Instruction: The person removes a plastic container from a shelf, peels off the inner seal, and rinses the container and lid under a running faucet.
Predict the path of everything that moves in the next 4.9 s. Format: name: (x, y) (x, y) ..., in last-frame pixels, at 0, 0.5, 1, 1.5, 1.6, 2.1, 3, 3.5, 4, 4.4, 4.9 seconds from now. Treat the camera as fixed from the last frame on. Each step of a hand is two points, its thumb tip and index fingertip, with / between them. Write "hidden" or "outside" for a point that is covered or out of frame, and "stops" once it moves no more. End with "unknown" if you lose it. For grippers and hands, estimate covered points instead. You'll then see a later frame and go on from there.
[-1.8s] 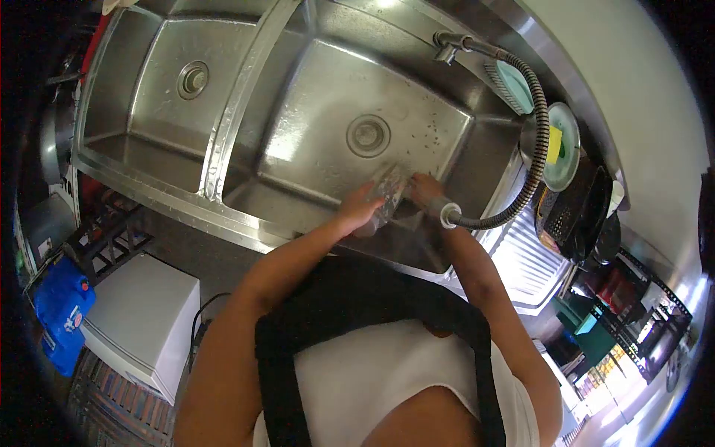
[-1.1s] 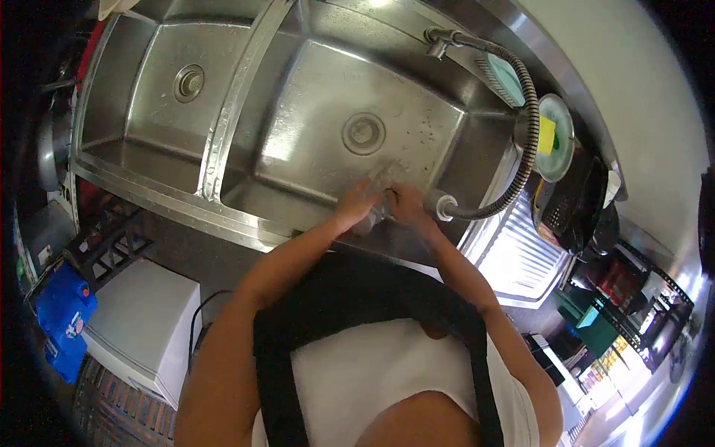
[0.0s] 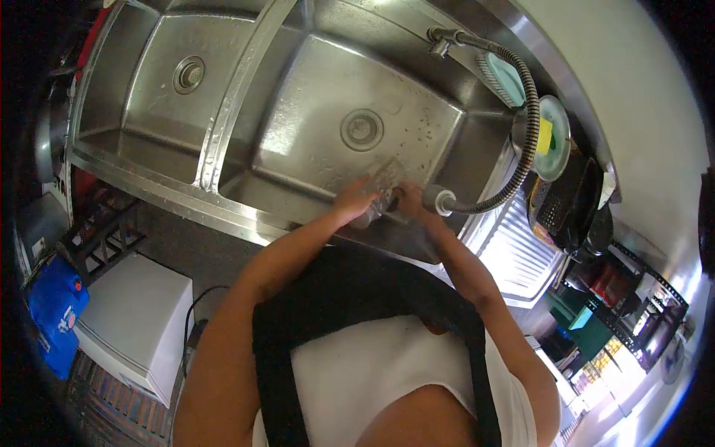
clear plastic container: (379, 191) (378, 193) (378, 192) (378, 192) (378, 191) (387, 175) (388, 180) stops
left hand: (379, 190)/(367, 171) (380, 191)/(369, 171) (381, 192)/(370, 173) (381, 191)/(369, 173) (382, 189)/(370, 171) (388, 177)/(377, 160) (388, 180)/(377, 164) (388, 181)/(376, 162) (389, 186)/(381, 166) (390, 185)/(379, 165) (387, 185)/(375, 164)
right hand: (397, 187)/(396, 185) (400, 199)/(397, 188) (394, 194)/(394, 189) (405, 188)/(399, 183) (399, 187)/(395, 182) (396, 189)/(397, 176) (405, 177)/(408, 167) (415, 168)/(419, 165) (407, 177)/(408, 169) (414, 167)/(417, 164) (393, 187)/(393, 181)

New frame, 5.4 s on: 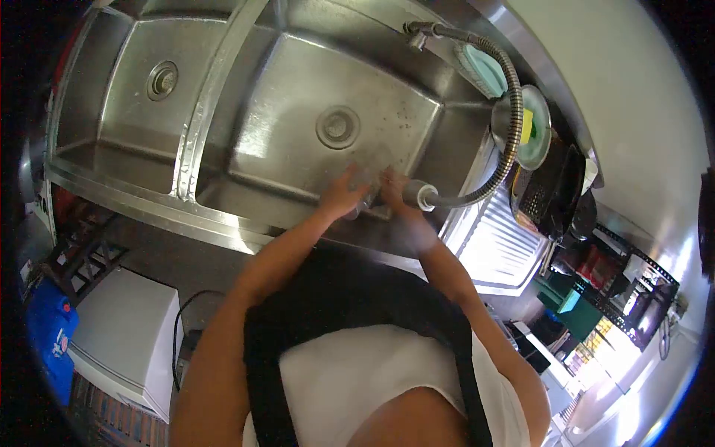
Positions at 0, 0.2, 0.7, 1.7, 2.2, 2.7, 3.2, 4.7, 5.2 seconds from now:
left hand: (367, 184)/(355, 163) (368, 185)/(357, 165) (369, 184)/(358, 164) (373, 168)/(361, 150) (372, 163)/(358, 146) (367, 163)/(353, 146) (364, 167)/(356, 145) (362, 175)/(355, 152) (363, 174)/(355, 148)
right hand: (384, 188)/(381, 172) (378, 191)/(376, 176) (380, 180)/(381, 176) (385, 170)/(387, 165) (391, 164)/(398, 156) (382, 185)/(384, 173) (379, 180)/(384, 163) stops

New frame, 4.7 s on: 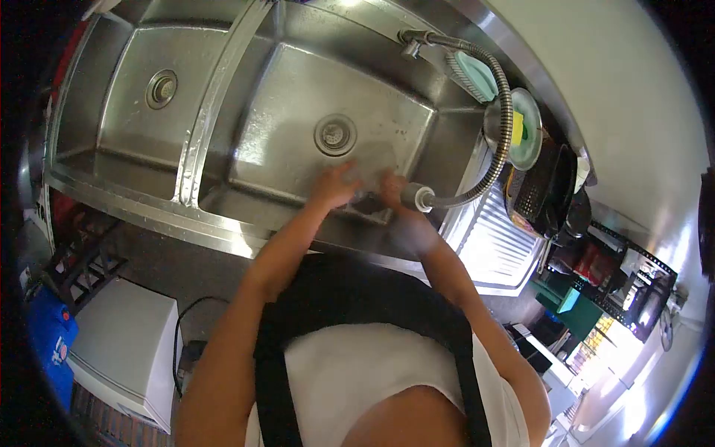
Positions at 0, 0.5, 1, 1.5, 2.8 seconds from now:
right hand: (377, 178)/(380, 176) (376, 181)/(380, 173) (377, 177)/(380, 170) (377, 169)/(384, 162) (377, 163)/(382, 158)

